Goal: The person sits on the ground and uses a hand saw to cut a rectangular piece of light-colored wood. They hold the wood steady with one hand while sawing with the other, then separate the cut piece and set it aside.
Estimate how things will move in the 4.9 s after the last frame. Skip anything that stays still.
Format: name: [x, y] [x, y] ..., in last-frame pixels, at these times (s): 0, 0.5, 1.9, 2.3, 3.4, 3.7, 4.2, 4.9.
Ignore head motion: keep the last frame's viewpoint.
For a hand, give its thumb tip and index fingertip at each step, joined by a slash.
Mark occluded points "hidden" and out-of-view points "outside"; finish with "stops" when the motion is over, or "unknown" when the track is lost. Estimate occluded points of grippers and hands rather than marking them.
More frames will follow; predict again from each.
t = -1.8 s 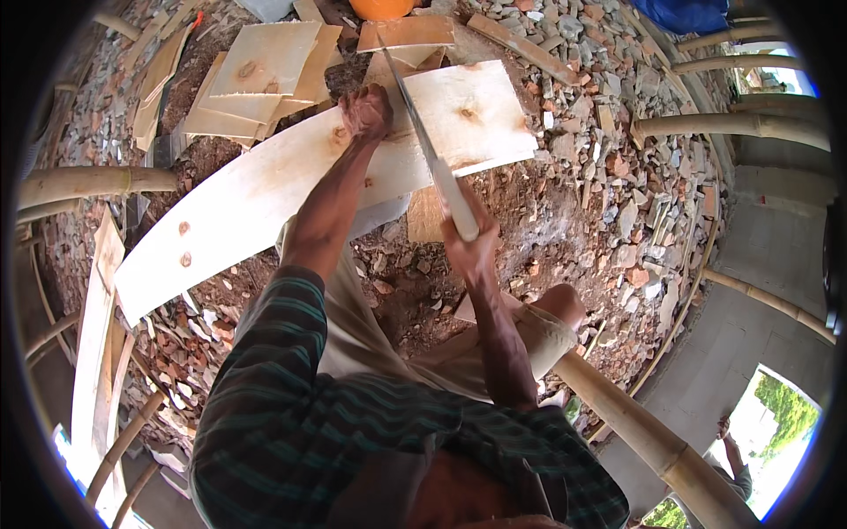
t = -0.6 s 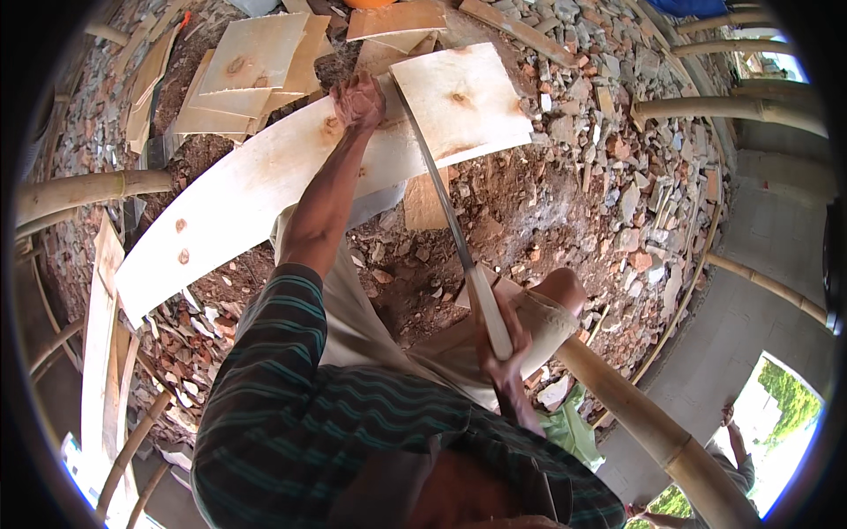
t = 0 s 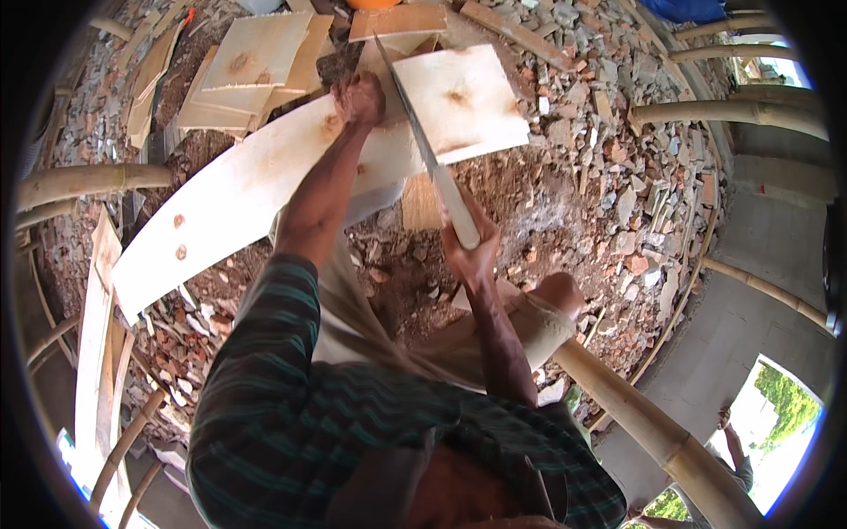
hand saw with stars-and-stripes handle: [425, 148] [427, 153] [438, 198] [439, 201] [451, 241] [450, 224] [511, 183] [525, 175]
left hand: [374, 81]/[369, 79] [374, 80]/[367, 81] [371, 81]/[364, 80] [373, 78]/[366, 77] [373, 81]/[367, 81] [372, 80]/[366, 80] [372, 80]/[364, 72] [279, 105]/[271, 88]
right hand: [455, 257]/[465, 217] [461, 261]/[472, 220] [470, 304]/[481, 264] [465, 296]/[477, 258] [470, 306]/[482, 273] [471, 299]/[482, 269] [506, 270]/[537, 251] [511, 142]/[513, 142]

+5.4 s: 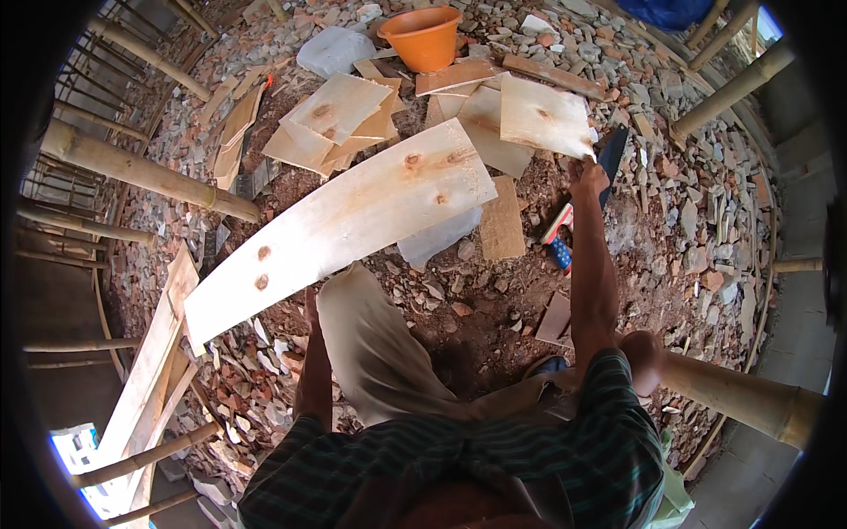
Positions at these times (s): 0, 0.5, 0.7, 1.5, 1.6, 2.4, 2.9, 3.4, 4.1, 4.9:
long light wooden plank: [337, 221] [334, 231] [341, 226] [369, 216] [380, 217] [382, 217] [383, 217] [380, 218] [380, 221] [397, 215]
square wood piece with a dark knot: [545, 116] [444, 175] [453, 168] [480, 157] [481, 157] [481, 159] [481, 158] [477, 159] [485, 158] [513, 150]
left hand: [441, 303]/[449, 305] [453, 294]/[467, 297] [438, 289]/[453, 294] [415, 131]/[402, 117] [434, 143]/[415, 120] [434, 154]/[422, 136] [435, 154]/[420, 135] [435, 153]/[418, 132] [445, 158]/[424, 138] [439, 121]/[438, 119]
right hand: [585, 154]/[581, 152] [507, 184]/[508, 182] [511, 178]/[515, 173] [531, 172]/[535, 162] [531, 172]/[534, 161] [539, 172]/[537, 165] [536, 173]/[552, 175] [509, 172]/[513, 169] [515, 171]/[517, 173] [548, 166]/[549, 171]

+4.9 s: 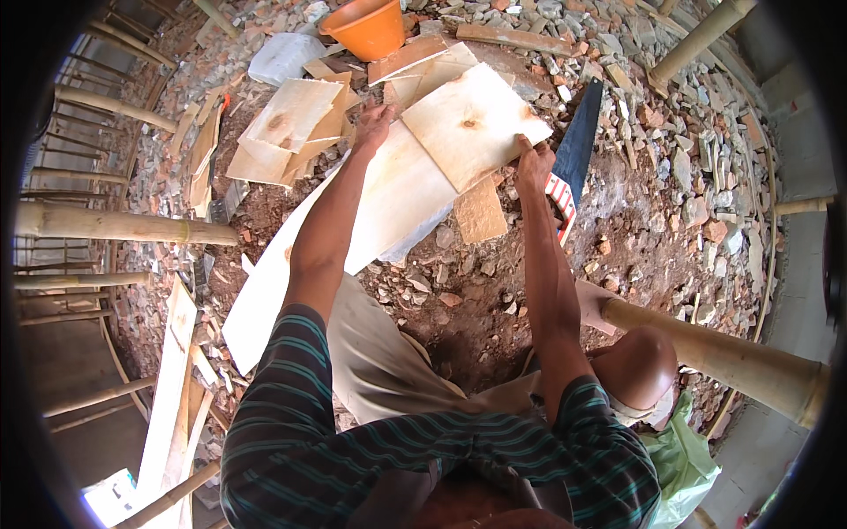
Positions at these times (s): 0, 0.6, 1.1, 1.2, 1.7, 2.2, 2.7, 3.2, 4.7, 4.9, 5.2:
hand saw with stars-and-stripes handle: [572, 159] [572, 159] [572, 163] [576, 158] [635, 255] [494, 267] [482, 236] [479, 230] [480, 248] [458, 199] [481, 225]
long light wooden plank: [371, 212] [382, 220] [339, 231] [337, 232] [343, 222] [391, 217] [389, 220] [387, 219] [385, 226] [385, 223] [328, 226]
left hand: [397, 108]/[396, 105] [415, 118]/[407, 116] [433, 111]/[430, 98] [450, 107]/[437, 93] [465, 107]/[449, 98] [459, 105]/[441, 91] [458, 105]/[440, 97] [456, 102]/[439, 94] [455, 107]/[439, 101] stops
right hand: [519, 134]/[522, 139] [536, 150]/[537, 155] [535, 215]/[549, 203] [548, 214]/[560, 203] [637, 365]/[659, 360] [531, 373]/[547, 364] [507, 318]/[518, 319] [506, 329]/[518, 326] [495, 307]/[502, 303] [493, 297]/[496, 286] [507, 297]/[510, 292]

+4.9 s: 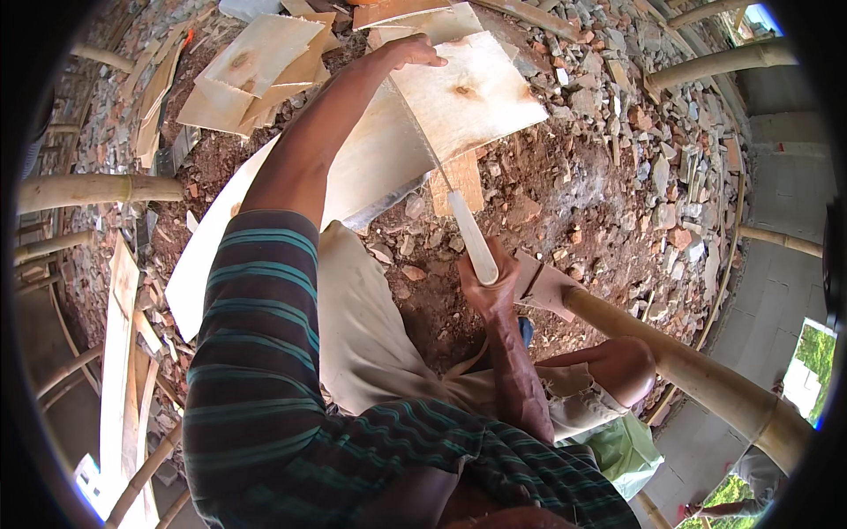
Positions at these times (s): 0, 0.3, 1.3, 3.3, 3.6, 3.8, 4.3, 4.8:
hand saw with stars-and-stripes handle: [439, 169] [458, 199] [497, 259] [560, 170] stops
hand saw with orange handle: hidden hidden hidden [88, 80] [217, 76] [374, 127] [501, 226] [477, 231]
long light wooden plank: [347, 183] [281, 182] [280, 193] [298, 181] [298, 181] [298, 181] [298, 181] [328, 162]
right hand: [467, 280]/[471, 269] [482, 282]/[485, 276] [520, 354]/[539, 347] [380, 105]/[384, 94] [401, 100]/[375, 95] [519, 192]/[490, 172] [519, 330]/[548, 301] [474, 333]/[502, 304]

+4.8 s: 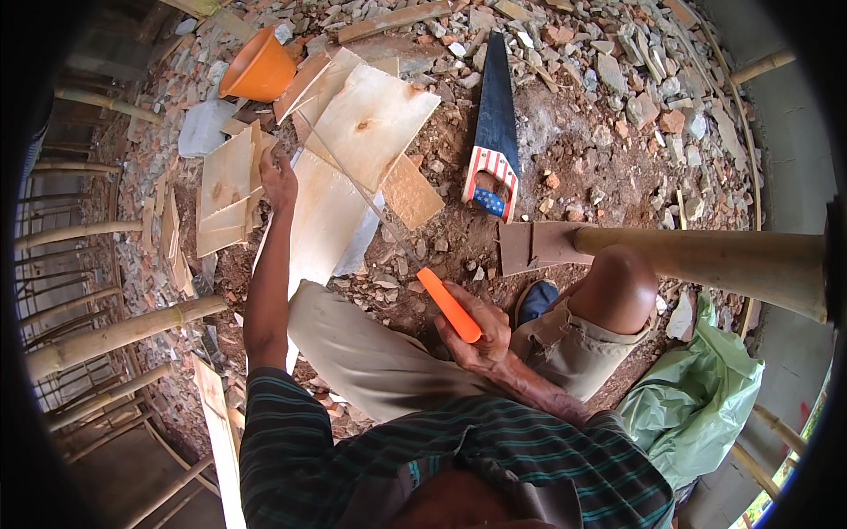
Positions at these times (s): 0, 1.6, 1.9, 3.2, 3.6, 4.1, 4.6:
hand saw with orange handle: [394, 235] [388, 179] [388, 184] [362, 154] [364, 175] [379, 182] [364, 187]
long light wooden plank: [315, 231] [322, 255] [326, 252] [310, 253] stops
left hand: [282, 152]/[268, 148] [273, 253]/[258, 257] [280, 248]/[269, 260] [329, 149]/[306, 150] [324, 148]/[309, 142] [324, 149]/[313, 144] [319, 153]/[313, 146]
right hand: [438, 320]/[448, 285] [449, 245]/[455, 208] [445, 250]/[452, 214] [413, 200]/[413, 176] [418, 226]/[418, 197] [433, 235]/[433, 207] [402, 212]/[391, 185]

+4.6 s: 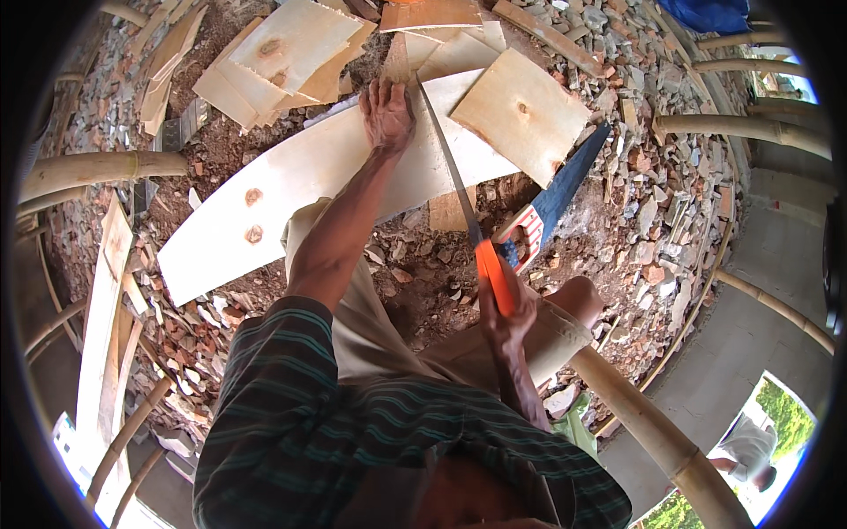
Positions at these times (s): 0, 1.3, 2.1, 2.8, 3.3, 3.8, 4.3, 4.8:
hand saw with orange handle: [463, 201] [474, 214] [452, 158] [444, 125] [441, 121] [452, 154] [466, 207] [473, 231]
right hand: [483, 250]/[491, 223] [493, 257]/[501, 234] [480, 231]/[488, 211] [470, 212]/[476, 192] [467, 193]/[472, 172] [477, 225]/[486, 203] [490, 261]/[499, 238] [490, 274]/[503, 249]

